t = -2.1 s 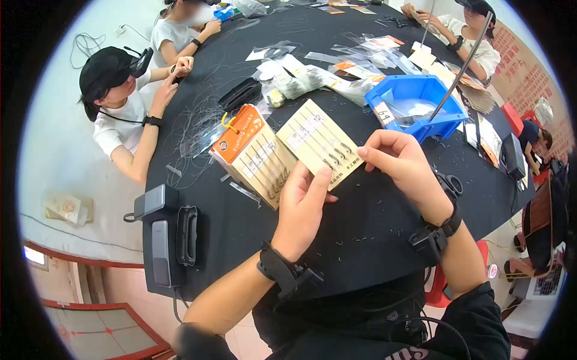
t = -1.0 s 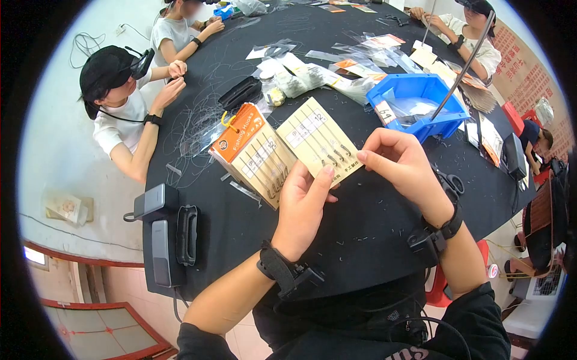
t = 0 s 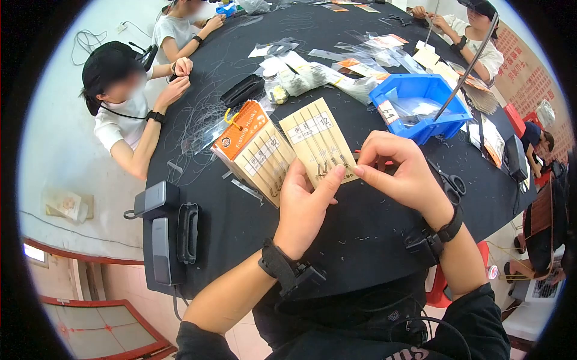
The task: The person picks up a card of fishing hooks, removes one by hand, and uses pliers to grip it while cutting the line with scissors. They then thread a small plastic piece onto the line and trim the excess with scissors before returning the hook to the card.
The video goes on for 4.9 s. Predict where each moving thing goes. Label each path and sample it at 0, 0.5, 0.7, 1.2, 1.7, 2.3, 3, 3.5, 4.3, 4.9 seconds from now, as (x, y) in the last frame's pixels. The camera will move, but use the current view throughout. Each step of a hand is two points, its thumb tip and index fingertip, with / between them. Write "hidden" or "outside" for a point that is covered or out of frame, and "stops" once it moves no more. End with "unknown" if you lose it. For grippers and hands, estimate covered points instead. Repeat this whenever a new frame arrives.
cream card of fishing hooks: (318, 144) (317, 145) (317, 146) (319, 143) (327, 136) (350, 157) (355, 130) (344, 123) (339, 126) (339, 126)
left hand: (338, 168)/(329, 156) (343, 168)/(331, 157) (342, 168)/(330, 157) (332, 164)/(330, 157) (303, 159)/(328, 155) (316, 171)/(304, 140) (328, 180)/(337, 155) (331, 183)/(343, 183) (337, 188)/(348, 188) (329, 180)/(340, 181)
right hand: (359, 171)/(367, 171) (359, 173)/(367, 172) (358, 175)/(365, 173) (359, 170)/(368, 170) (367, 153)/(373, 154) (375, 153)/(378, 158) (379, 146)/(378, 154) (360, 130)/(361, 143) (323, 2)/(324, 7) (314, 36)/(314, 26)

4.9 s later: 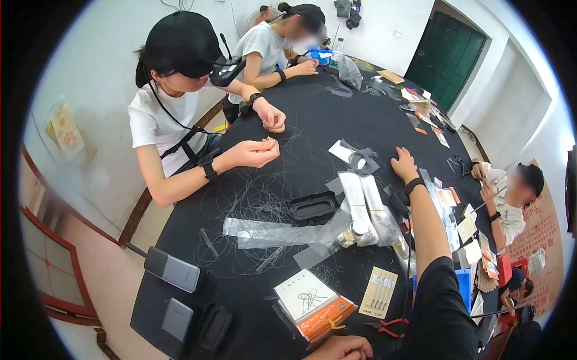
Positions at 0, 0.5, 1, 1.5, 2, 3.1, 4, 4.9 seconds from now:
fishing hook with thin line: hidden hidden (400, 146) (435, 161) (426, 352) (387, 357) outside (359, 352)
left hand: (361, 354)/(367, 355) (361, 353)/(366, 354) (361, 354)/(367, 356) (362, 352)/(369, 356) (365, 349)/(380, 341) (367, 342)/(377, 342) (362, 335)/(377, 334) (355, 333)/(376, 321)
right hand: (394, 161)/(398, 148) (394, 153)/(400, 149) (399, 145)/(402, 149) (437, 160)/(436, 166) (428, 356)/(426, 349) (394, 355)/(387, 358) outside (366, 355)/(369, 347)

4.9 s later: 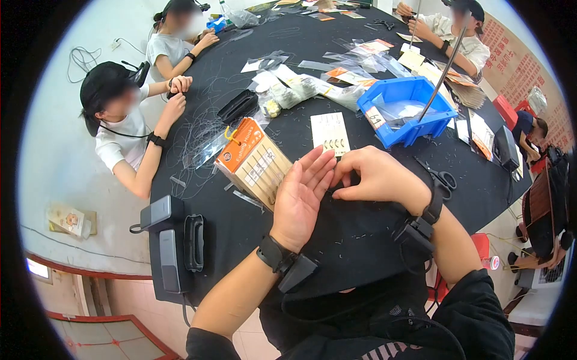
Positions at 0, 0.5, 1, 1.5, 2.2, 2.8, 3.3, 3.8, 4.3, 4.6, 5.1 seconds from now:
fishing hook with thin line: (333, 194) (331, 191) (325, 192) (327, 189) (334, 192) (318, 200) (312, 198) (310, 216) (310, 212) (310, 212) (311, 198)
left hand: (293, 161)/(319, 146) (293, 161)/(317, 146) (290, 161)/(312, 144) (288, 160)/(310, 144) (274, 162)/(317, 158) (251, 161)/(286, 161) (246, 167)/(278, 158) (245, 170)/(277, 162) (245, 168)/(273, 161) stops
right hand: (342, 195)/(343, 185) (341, 191)/(345, 187) (333, 191)/(337, 185) (336, 189)/(340, 185) (341, 192)/(342, 186) (328, 202)/(330, 195) (325, 201)/(334, 195) (322, 217)/(325, 205) (318, 215)/(321, 202) (320, 214)/(321, 203) (324, 201)/(326, 194)

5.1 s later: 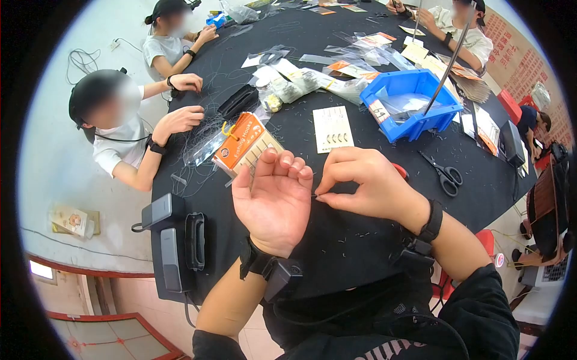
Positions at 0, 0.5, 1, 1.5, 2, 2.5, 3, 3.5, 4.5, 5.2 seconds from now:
fishing hook with thin line: (315, 196) (316, 199) (315, 202) (315, 201) (380, 175) (418, 244) (410, 257) (403, 268) (360, 211) (355, 222)
left hand: (241, 165)/(271, 155) (241, 164)/(269, 155) (237, 167)/(267, 155) (245, 166)/(272, 156) (343, 209)/(356, 155) (380, 235)/(389, 201) (387, 240)/(395, 237) (383, 227)/(389, 228) (358, 208)/(358, 216) (353, 216)/(351, 226)
right hand: (328, 199)/(330, 192) (330, 202)/(332, 196) (329, 207)/(329, 200) (328, 204)/(326, 197) (393, 178)/(396, 174) (432, 253)/(437, 247) (479, 299)/(485, 296) (413, 272)/(418, 267) (371, 215)/(375, 211) (364, 221)/(373, 219)

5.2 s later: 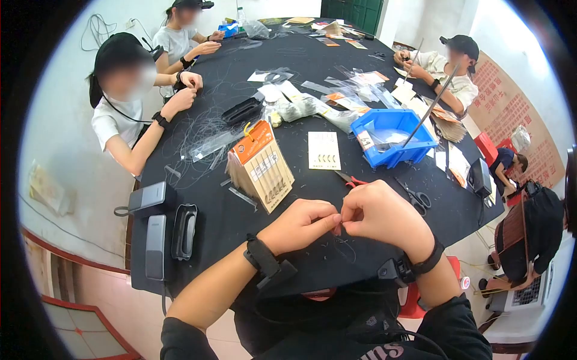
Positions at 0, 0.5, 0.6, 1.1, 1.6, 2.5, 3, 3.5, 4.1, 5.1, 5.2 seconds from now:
fishing hook with thin line: (341, 223) (340, 223) (337, 222) (336, 214) (335, 216) (322, 187) (326, 192) stops
left hand: (339, 219)/(336, 229) (338, 221)/(333, 230) (336, 218)/(331, 229) (333, 212)/(329, 226) (332, 217)/(327, 233) (315, 186)/(320, 204) (320, 190)/(325, 207) (321, 190)/(321, 211) (322, 187)/(321, 208) (318, 187)/(321, 198) (318, 187)/(321, 198)
right hand: (349, 222)/(356, 221) (348, 221)/(352, 215) (356, 219)/(358, 210) (378, 242)/(384, 235) (294, 146)/(300, 143) (336, 195)/(333, 183) (333, 194)/(331, 191) (336, 193)/(333, 189) stops

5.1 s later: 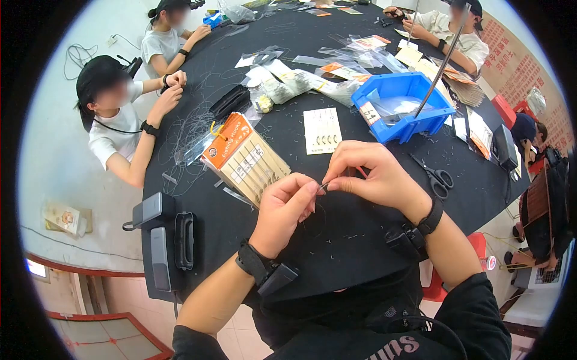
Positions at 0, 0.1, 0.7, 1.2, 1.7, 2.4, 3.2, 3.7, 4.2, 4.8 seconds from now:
fishing hook with thin line: (323, 186) (323, 186) (325, 187) (332, 182) (338, 185) (354, 153) (348, 152) (342, 166) (362, 139) (367, 134)
left hand: (311, 181)/(318, 192) (312, 181)/(318, 192) (317, 186)/(320, 191) (318, 189)/(324, 185) (330, 202)/(322, 163) (290, 188)/(307, 189) (318, 178)/(307, 134) (327, 161)/(339, 164) (295, 178)/(309, 178) (288, 183)/(302, 184)
right hand: (332, 188)/(332, 181) (332, 188)/(332, 181) (333, 188)/(334, 181) (343, 180)/(343, 172) (346, 180)/(346, 174) (371, 140)/(370, 138) (357, 151)/(361, 150) (349, 164)/(354, 161) (375, 133)/(377, 132) (385, 126)/(388, 126)

